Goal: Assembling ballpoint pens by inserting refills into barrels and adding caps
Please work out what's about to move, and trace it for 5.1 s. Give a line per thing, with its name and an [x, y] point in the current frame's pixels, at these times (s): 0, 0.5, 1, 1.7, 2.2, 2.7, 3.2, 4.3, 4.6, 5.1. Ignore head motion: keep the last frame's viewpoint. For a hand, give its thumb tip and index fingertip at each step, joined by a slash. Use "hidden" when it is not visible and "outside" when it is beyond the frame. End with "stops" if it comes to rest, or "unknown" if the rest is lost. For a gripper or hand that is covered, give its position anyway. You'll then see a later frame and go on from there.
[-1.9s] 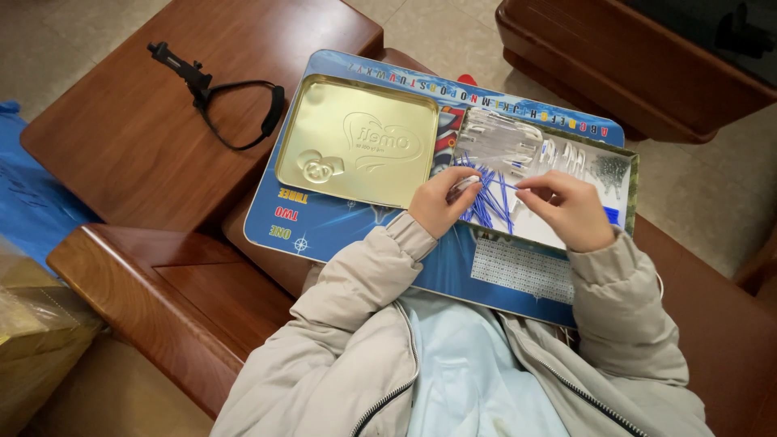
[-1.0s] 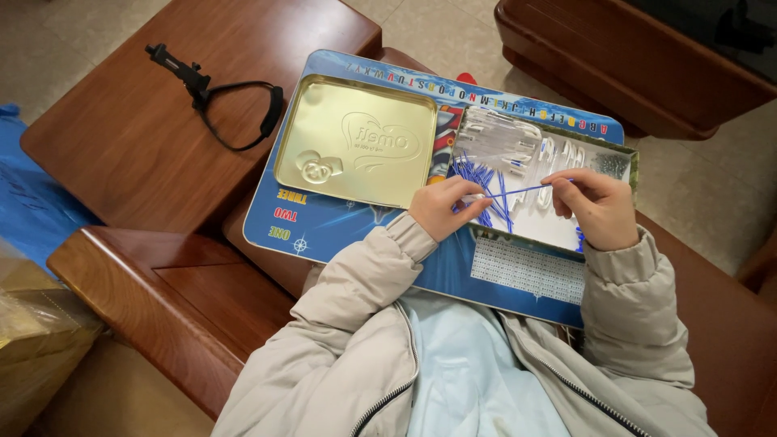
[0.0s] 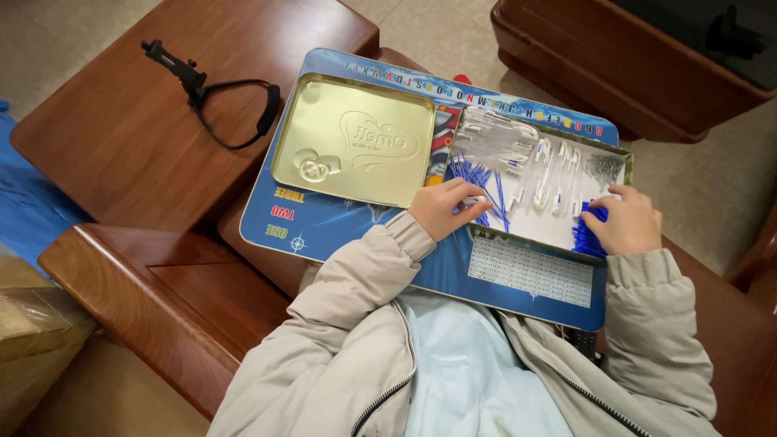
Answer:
clear pen barrel with white clip: [469, 200] [470, 200] [472, 203] [474, 206] [472, 204] [466, 203] [396, 129] hidden hidden hidden
blue plastic pen cap: [594, 209] [557, 205] [509, 201] [507, 203] [508, 201] [490, 195] hidden hidden hidden hidden
left hand: [490, 209]/[482, 196] [489, 205]/[487, 193] [492, 203]/[499, 195] [495, 207]/[502, 198] [494, 205]/[499, 196] [490, 202]/[490, 195] [399, 136]/[402, 127] [295, 112]/[285, 115] [346, 130]/[358, 118] [461, 206]/[461, 187]
right hand: [581, 214]/[590, 208] [603, 180]/[606, 185] [524, 201]/[523, 194] [520, 207]/[520, 197] [513, 204]/[520, 188] [494, 212]/[489, 196] [513, 205]/[517, 168] [577, 218]/[574, 199] [624, 243]/[623, 224] [524, 227]/[526, 217]

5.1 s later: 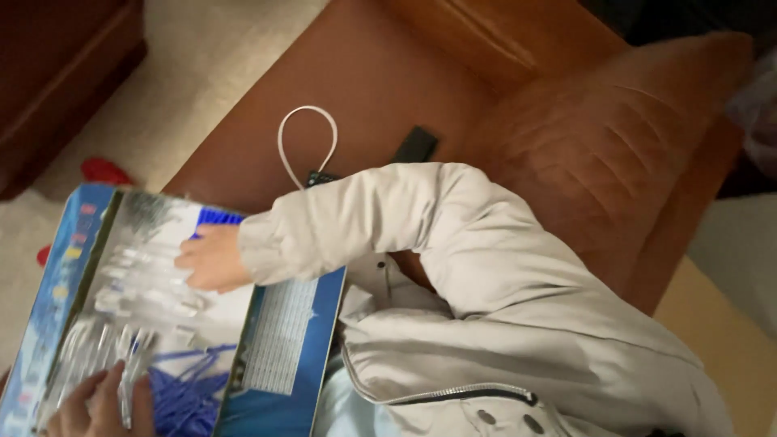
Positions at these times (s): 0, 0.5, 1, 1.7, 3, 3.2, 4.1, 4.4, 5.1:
clear pen barrel with white clip: hidden hidden hidden hidden hidden hidden [246, 198] [234, 196] [136, 326]
left hand: [144, 375]/[120, 367] [190, 311]/[180, 298] [189, 290]/[185, 282] [304, 213]/[308, 205] [136, 328]/[140, 321] [141, 323]/[145, 318] [123, 323]/[123, 319] [114, 329]/[111, 324] [126, 337]/[111, 327]
right hand: [223, 282]/[211, 279] [250, 234]/[245, 247] [278, 204]/[282, 210] [420, 201]/[421, 199] [248, 182]/[243, 189] [242, 182]/[250, 188] [250, 187]/[259, 181] [221, 200]/[240, 189] [132, 300]/[126, 301]

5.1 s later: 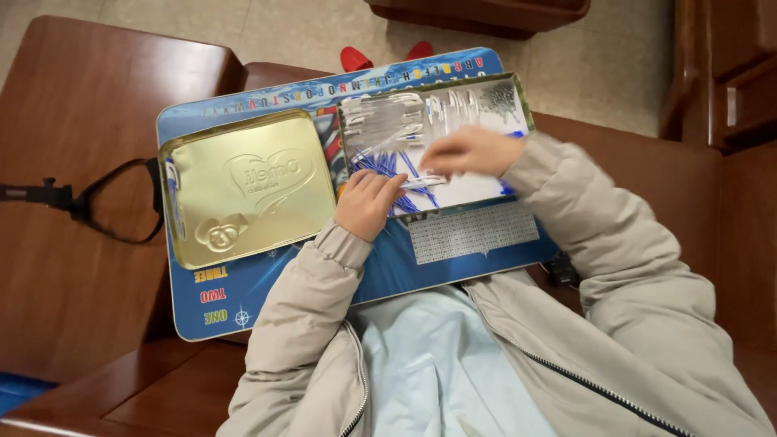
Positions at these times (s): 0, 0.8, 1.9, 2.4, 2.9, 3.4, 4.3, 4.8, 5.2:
clear pen barrel with white clip: [416, 183] [396, 177] [390, 175] [386, 175] [388, 177] [385, 179] [373, 181] [365, 176] [367, 183]
thin blue ink refill: hidden hidden hidden hidden hidden hidden hidden [411, 178] [402, 154]
small metal spring: hidden hidden hidden [443, 134] [400, 171] [400, 166] hidden hidden hidden
left hand: [403, 185]/[407, 171] [392, 182]/[392, 173] [391, 182]/[387, 175] [385, 179]/[385, 168] [378, 186]/[394, 170] [379, 187]/[391, 170] [374, 184]/[385, 168] [366, 179]/[375, 154] [377, 180]/[384, 165]
right hand: [433, 165]/[422, 162] [483, 113]/[484, 109] [487, 107]/[493, 109] [446, 139]/[441, 131] [404, 173]/[401, 162] [403, 167]/[401, 161] [399, 190]/[409, 184] [405, 173]/[410, 172] [414, 175]/[405, 155]

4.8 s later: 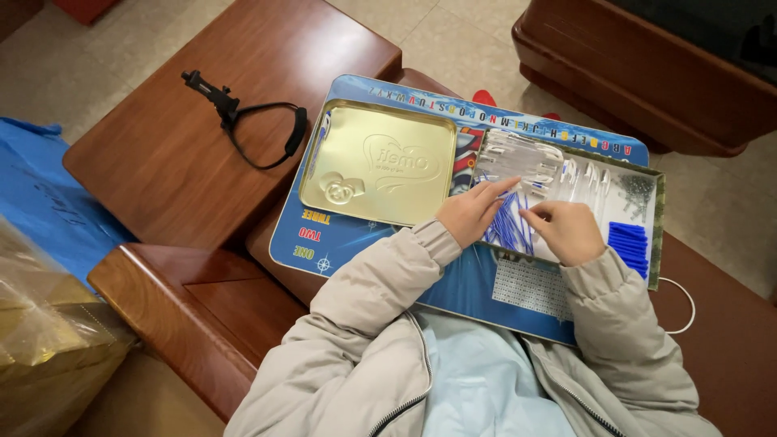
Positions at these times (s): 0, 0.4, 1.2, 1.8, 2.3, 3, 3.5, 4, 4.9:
clear pen barrel with white clip: [500, 194] [496, 201] [486, 194] [486, 196] [494, 205] [495, 207] [492, 205] [489, 207] [492, 211]
thin blue ink refill: [523, 218] [540, 192] [531, 201] [535, 205] [549, 204] [552, 207] hidden hidden hidden
blue plastic pen cap: hidden hidden hidden hidden hidden hidden hidden [622, 230] [525, 212]
left hand: [497, 198]/[523, 179] [506, 203]/[520, 194] [505, 195]/[510, 184] [507, 198]/[511, 191] [508, 206]/[513, 201] [511, 209]/[517, 203] [508, 205]/[514, 196] [507, 209]/[510, 199] [514, 216]/[519, 206]
right hand: [521, 212]/[524, 214] [542, 214]/[542, 193] [546, 213]/[541, 201] [549, 213]/[549, 201] [565, 200]/[564, 200] [570, 200]/[563, 201] [605, 222]/[609, 207] [622, 229]/[620, 233] [539, 216]/[545, 206]

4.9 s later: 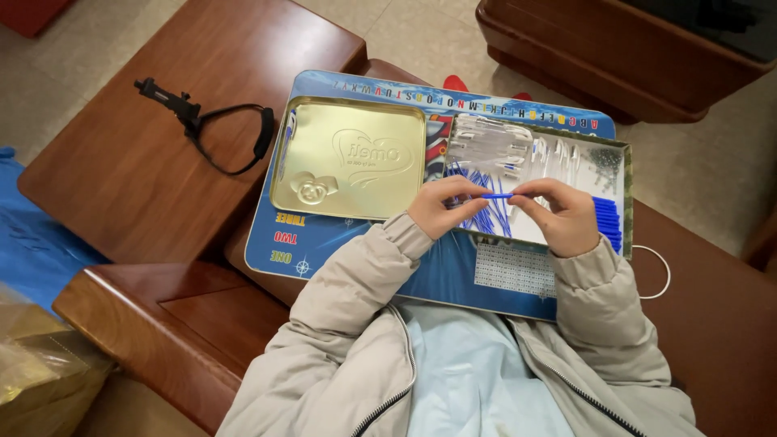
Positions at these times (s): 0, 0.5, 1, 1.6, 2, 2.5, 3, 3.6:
clear pen barrel with white clip: [464, 198] [465, 202] [462, 202] [460, 199] [460, 191] [364, 184] [377, 197] [320, 152]
left hand: [486, 200]/[490, 191] [488, 200]/[491, 194] [487, 201]/[490, 193] [482, 195]/[484, 189] [476, 196]/[477, 180] [349, 134]/[365, 167] [346, 141]/[356, 174] [301, 128]/[329, 131]
right hand: [511, 198]/[515, 187] [504, 200]/[506, 195] [501, 203]/[509, 189] [493, 196]/[486, 196] [509, 193]/[500, 179] [509, 196]/[499, 186] [502, 200]/[493, 192] [503, 202]/[493, 194]

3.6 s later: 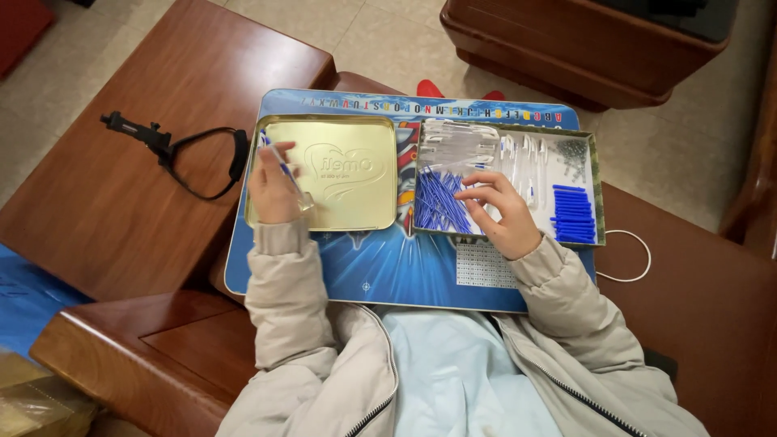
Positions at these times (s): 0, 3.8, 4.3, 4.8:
left hand: [263, 149]/[292, 149] [356, 181]/[412, 201] [364, 157]/[401, 178] [367, 154]/[388, 155]

